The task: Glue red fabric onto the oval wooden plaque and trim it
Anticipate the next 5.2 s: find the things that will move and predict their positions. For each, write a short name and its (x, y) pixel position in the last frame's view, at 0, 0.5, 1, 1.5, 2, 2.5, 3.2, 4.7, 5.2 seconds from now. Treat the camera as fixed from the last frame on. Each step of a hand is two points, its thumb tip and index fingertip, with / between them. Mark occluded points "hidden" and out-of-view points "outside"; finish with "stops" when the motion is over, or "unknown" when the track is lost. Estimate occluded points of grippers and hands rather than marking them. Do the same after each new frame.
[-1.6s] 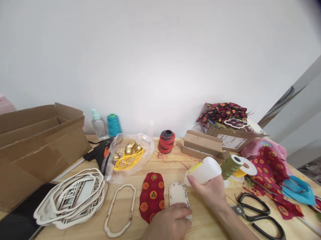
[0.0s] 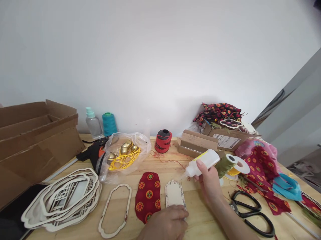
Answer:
white glue bottle with yellow label: (202, 163) (196, 169) (200, 168) (196, 170) (195, 166) (195, 168) (195, 172) (192, 169) (189, 171)
left hand: (186, 231)/(191, 234) (186, 230)/(190, 233) (186, 232)/(191, 233) (185, 232)/(190, 233) (186, 230)/(190, 233) (183, 221)/(189, 219) (181, 222)/(187, 217) (180, 219)/(186, 218) unknown
right hand: (197, 159)/(194, 167) (182, 173)/(187, 176) (186, 173)/(187, 171) (183, 175)/(186, 171) (183, 173)/(186, 171) (183, 175)/(185, 170) (181, 178)/(187, 166) (180, 175)/(183, 169) (179, 178)/(188, 162)

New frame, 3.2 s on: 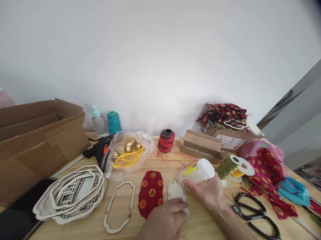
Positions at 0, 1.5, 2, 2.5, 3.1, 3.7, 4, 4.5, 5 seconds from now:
right hand: (184, 177)/(190, 165) (183, 175)/(187, 169) (183, 178)/(191, 162) (184, 178)/(189, 168) (185, 175)/(189, 171) stops

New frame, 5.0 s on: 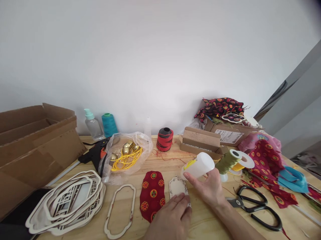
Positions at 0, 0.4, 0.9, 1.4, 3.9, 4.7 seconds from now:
white glue bottle with yellow label: (199, 166) (196, 166) (196, 164) (199, 164) (209, 159) (202, 165)
left hand: (190, 213)/(192, 208) (189, 213)/(191, 207) (189, 212)/(192, 207) (189, 215)/(191, 208) (207, 235)/(202, 237) (185, 215)/(182, 200)
right hand: (185, 171)/(189, 170) (183, 171)/(188, 169) (183, 170)/(189, 169) (186, 170)/(190, 167) (202, 157)/(199, 157) (190, 171)/(194, 173)

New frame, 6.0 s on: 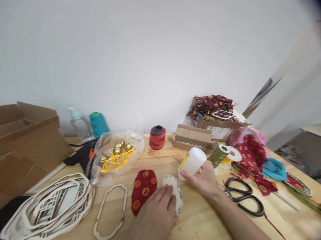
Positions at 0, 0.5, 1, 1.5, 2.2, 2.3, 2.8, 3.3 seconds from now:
white glue bottle with yellow label: (192, 163) (192, 164) (191, 164) (192, 162) (186, 167) (185, 166) (184, 165) (191, 161)
left hand: (176, 209)/(175, 197) (176, 211)/(174, 197) (174, 210)/(174, 197) (175, 210)/(174, 196) (185, 219)/(183, 209) (181, 215)/(182, 209) (179, 214)/(183, 208) (178, 214)/(182, 209)
right hand: (181, 170)/(186, 170) (180, 172)/(184, 169) (180, 172)/(185, 168) (181, 170)/(185, 167) (173, 173)/(179, 160) (172, 173)/(178, 161) (172, 172)/(177, 166) (180, 164)/(181, 161)

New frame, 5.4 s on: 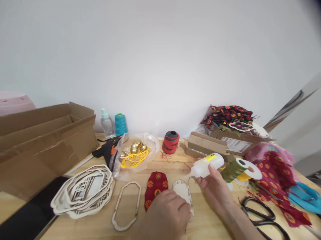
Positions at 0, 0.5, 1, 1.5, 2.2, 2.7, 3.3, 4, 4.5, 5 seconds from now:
white glue bottle with yellow label: (207, 165) (210, 173) (213, 168) (209, 173) (212, 171) (206, 172) (208, 171) (209, 173) stops
right hand: (208, 163)/(200, 158) (214, 160)/(205, 168) (209, 164)/(203, 164) (195, 172)/(201, 176) (198, 171)/(202, 173) (193, 173)/(198, 175) (194, 171)/(200, 178) (196, 173)/(200, 177) (195, 176)/(200, 181) (197, 175)/(201, 177)

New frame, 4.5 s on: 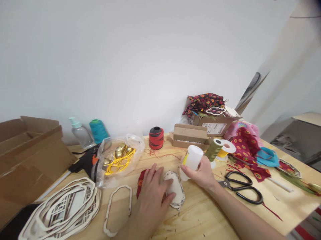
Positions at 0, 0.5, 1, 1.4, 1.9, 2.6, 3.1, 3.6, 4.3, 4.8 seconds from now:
white glue bottle with yellow label: (192, 161) (192, 161) (191, 156) (187, 157) (190, 157) (188, 159) (183, 159) (184, 159) (188, 161) (191, 158)
left hand: (169, 192)/(173, 182) (169, 192)/(173, 182) (173, 188)/(174, 180) (177, 192)/(175, 184) (169, 183)/(174, 181) (172, 186)/(177, 194) (170, 179)/(175, 188) (169, 180)/(173, 190) (172, 184)/(174, 194) (167, 178)/(169, 188)
right hand: (181, 165)/(186, 168) (182, 163)/(187, 164) (193, 147)/(185, 155) (186, 153)/(181, 159) (190, 160)/(185, 154) (187, 164)/(182, 158) (182, 156)/(178, 159) (184, 160)/(179, 159) (191, 169)/(183, 157) (193, 168)/(185, 153)

